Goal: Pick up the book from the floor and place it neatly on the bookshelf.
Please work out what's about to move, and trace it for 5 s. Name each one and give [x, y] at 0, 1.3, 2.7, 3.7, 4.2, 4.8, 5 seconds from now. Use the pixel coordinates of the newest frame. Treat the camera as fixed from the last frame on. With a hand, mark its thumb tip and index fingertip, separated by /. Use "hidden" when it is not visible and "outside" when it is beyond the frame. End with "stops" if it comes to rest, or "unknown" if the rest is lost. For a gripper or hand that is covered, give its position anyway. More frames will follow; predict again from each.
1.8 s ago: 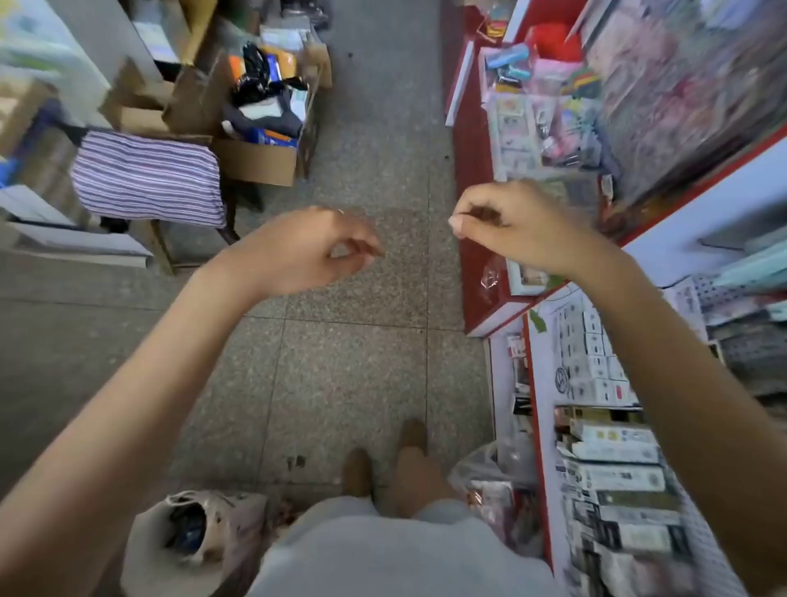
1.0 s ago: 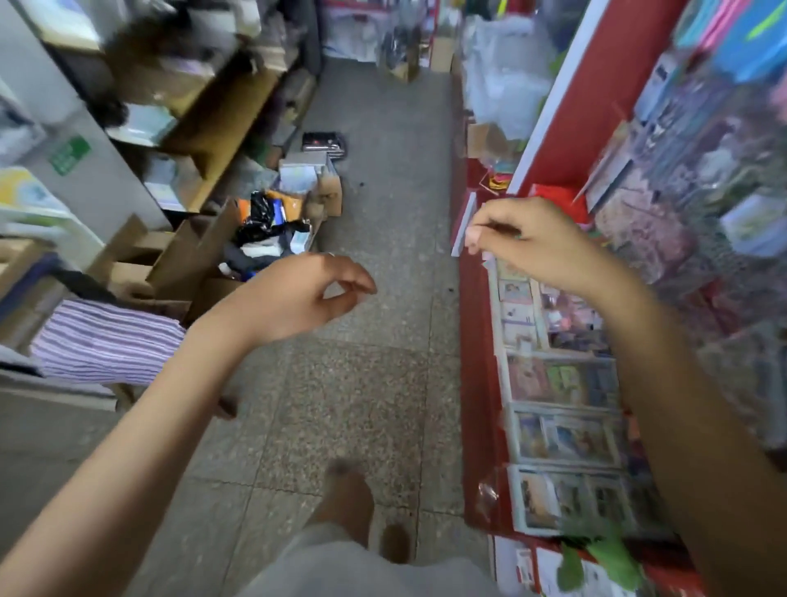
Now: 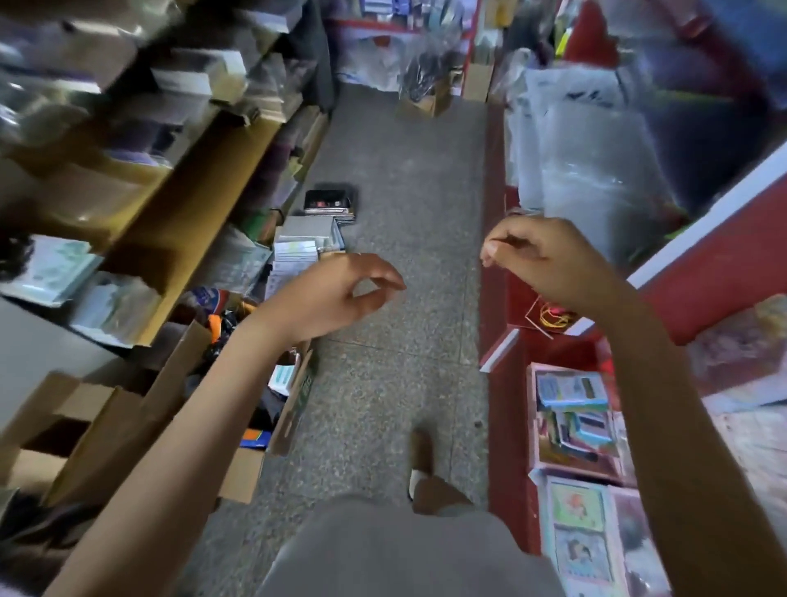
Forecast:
white book with misty mountain cover: hidden hidden [282, 310] [267, 315] [276, 313] [273, 324] [273, 311]
left hand: [391, 290]/[406, 283] [296, 117]/[300, 114] [291, 307]/[261, 300] [290, 300]/[269, 324] [300, 292]/[287, 307] [287, 323]/[278, 340] [284, 318]/[272, 324]
right hand: [486, 242]/[481, 258] [303, 60]/[303, 61] [297, 290]/[284, 293] [300, 289]/[288, 295] [300, 280]/[297, 282] stops

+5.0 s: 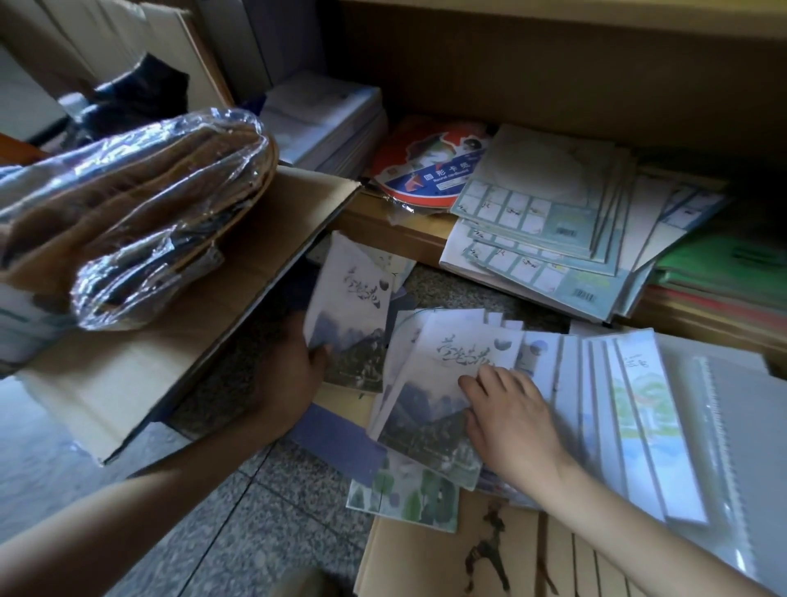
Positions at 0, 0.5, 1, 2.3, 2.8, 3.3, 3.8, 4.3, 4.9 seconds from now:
white book with misty mountain cover: [352, 314] [542, 118] outside outside outside outside hidden hidden hidden
white book with misty mountain cover: [445, 394] hidden hidden hidden hidden hidden [413, 374] [410, 381] [469, 273]
left hand: [328, 347]/[309, 309] [468, 179]/[461, 132] outside outside outside outside [448, 394]/[442, 357] [415, 424]/[361, 363] [419, 286]/[414, 283]
right hand: [474, 425]/[471, 393] [556, 270]/[628, 192] outside [497, 18]/outside [488, 38]/outside [502, 37]/outside [499, 371]/[484, 358] [458, 411]/[443, 403] [511, 336]/[520, 299]

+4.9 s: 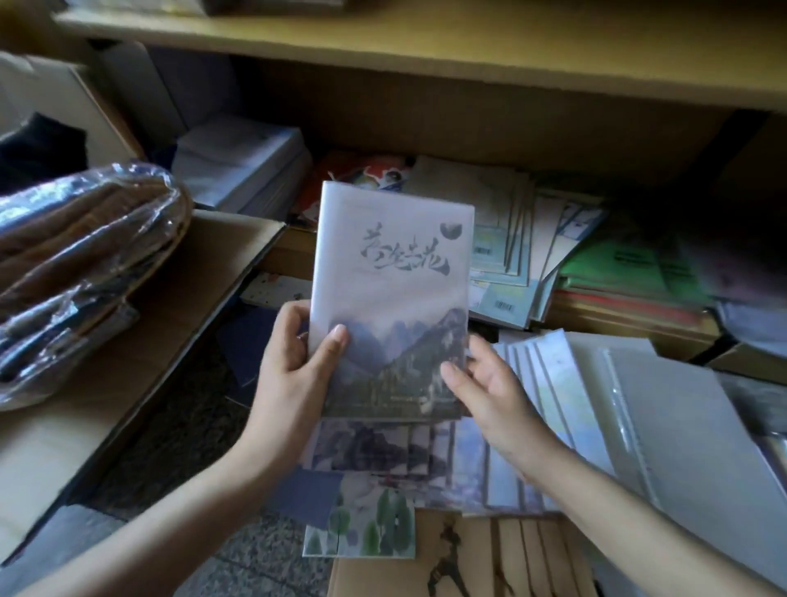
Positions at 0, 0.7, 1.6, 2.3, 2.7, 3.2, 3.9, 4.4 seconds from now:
white book with misty mountain cover: [391, 302] outside outside stops
white book with mountain peak cover: [363, 443] hidden hidden hidden hidden hidden hidden [367, 398]
left hand: [344, 320]/[338, 317] [288, 10]/outside outside [351, 6]/outside [364, 12]/outside [372, 3]/outside [352, 20]/outside [410, 417]/[410, 376]
right hand: [437, 355]/[442, 319] outside [364, 29]/outside [373, 14]/outside [386, 18]/outside outside [433, 83]/[411, 38] [468, 418]/[448, 408]

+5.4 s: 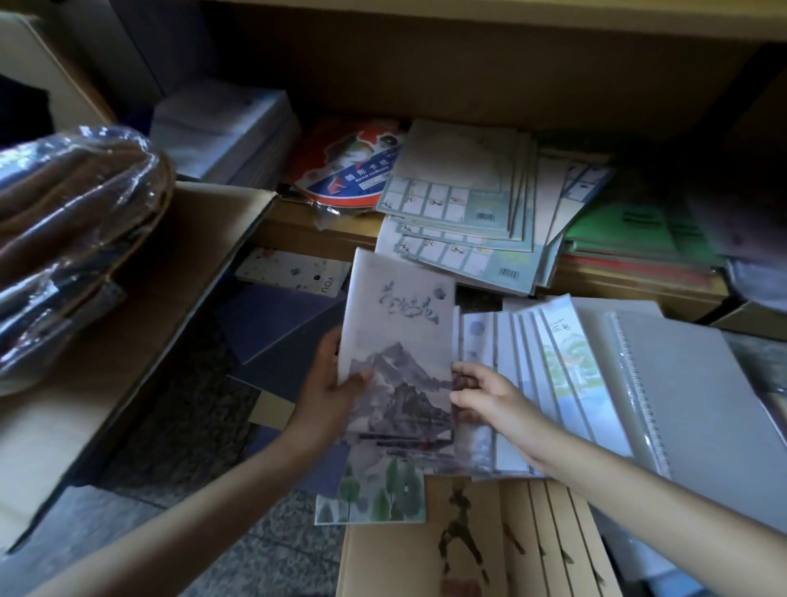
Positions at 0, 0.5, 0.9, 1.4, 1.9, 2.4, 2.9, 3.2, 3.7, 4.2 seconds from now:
white book with mountain peak cover: [400, 351] [444, 111] outside outside outside outside outside outside outside outside
left hand: [369, 365]/[360, 327] [412, 174]/[357, 87] outside outside outside outside outside outside [396, 376]/[387, 328] [377, 416]/[352, 413]
right hand: [446, 391]/[443, 363] [502, 215]/[496, 191] outside outside outside outside outside outside [505, 417]/[478, 410] [463, 439]/[448, 409]

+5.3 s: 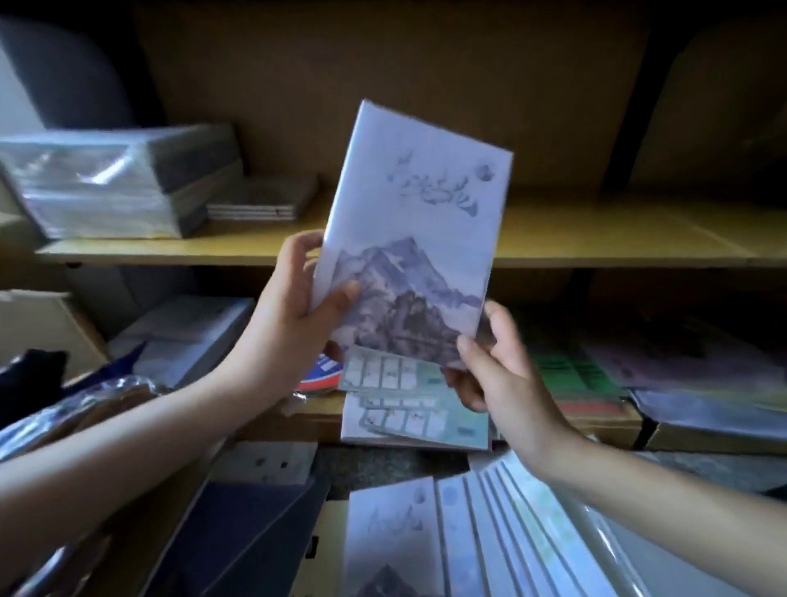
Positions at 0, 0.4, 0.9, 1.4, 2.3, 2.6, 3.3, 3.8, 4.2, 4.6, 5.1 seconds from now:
white book with mountain peak cover: [412, 236] [301, 213] [286, 203] [265, 197] [273, 186] [268, 187] [262, 191] stops
pair of white mountain-cover books: [393, 548] [393, 548] [393, 548] [393, 548] [393, 548] [393, 548] [393, 548] [405, 575] [431, 581] outside [436, 595]
left hand: [346, 271]/[336, 238] [242, 203]/[247, 203] [238, 198]/[239, 209] [267, 220]/[286, 191] [275, 213]/[276, 206] [292, 228]/[293, 225] [394, 546]/[382, 522] [398, 573]/[358, 572] outside/[386, 588] outside/[396, 583] [410, 592]/[401, 573]
right hand: [454, 331]/[447, 299] [351, 230]/[341, 231] [323, 219]/[322, 230] [322, 220]/[307, 214] [330, 213]/[310, 215] [335, 218]/[313, 221] [465, 549]/[441, 548] [445, 581]/[452, 542] [454, 579]/[456, 539] outside/[464, 556] outside/[465, 555]

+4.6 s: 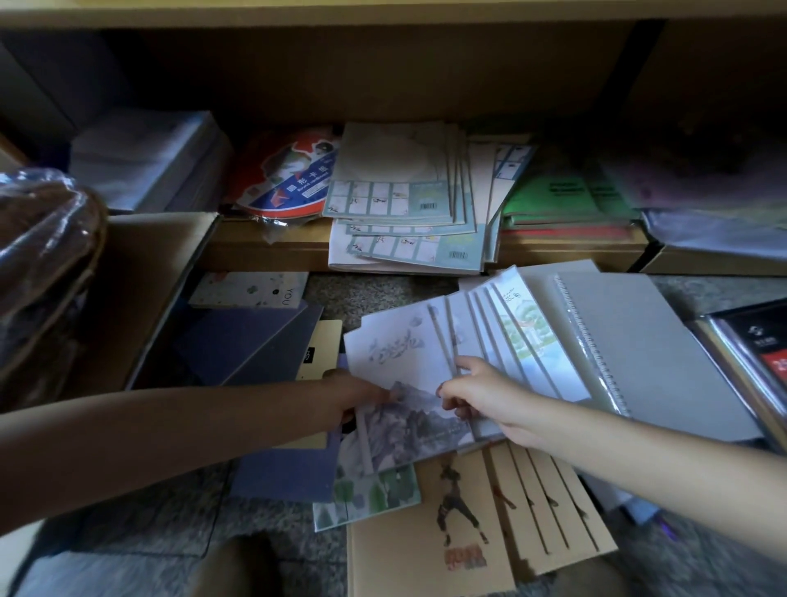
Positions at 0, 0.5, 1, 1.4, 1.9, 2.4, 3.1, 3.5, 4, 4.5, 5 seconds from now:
pair of white mountain-cover books: [408, 388] [408, 385] [449, 252] [351, 49] outside outside outside outside outside outside hidden
white book with deer cover: hidden hidden [382, 233] [382, 233] [382, 233] [382, 233] [382, 233] [382, 233] [382, 233] [410, 375] [410, 374]
left hand: [409, 396]/[385, 381] [396, 386]/[389, 374] [426, 263]/[413, 278] outside [199, 26]/[205, 10] outside outside outside [354, 119]/[322, 63] [393, 386]/[378, 384] [405, 370]/[399, 375]
right hand: [436, 396]/[447, 359] [439, 402]/[448, 359] [434, 315]/[437, 296] [381, 179]/[385, 151] outside/[341, 8] outside outside outside [378, 21]/[351, 33] [486, 367]/[470, 348] [452, 390]/[455, 350]

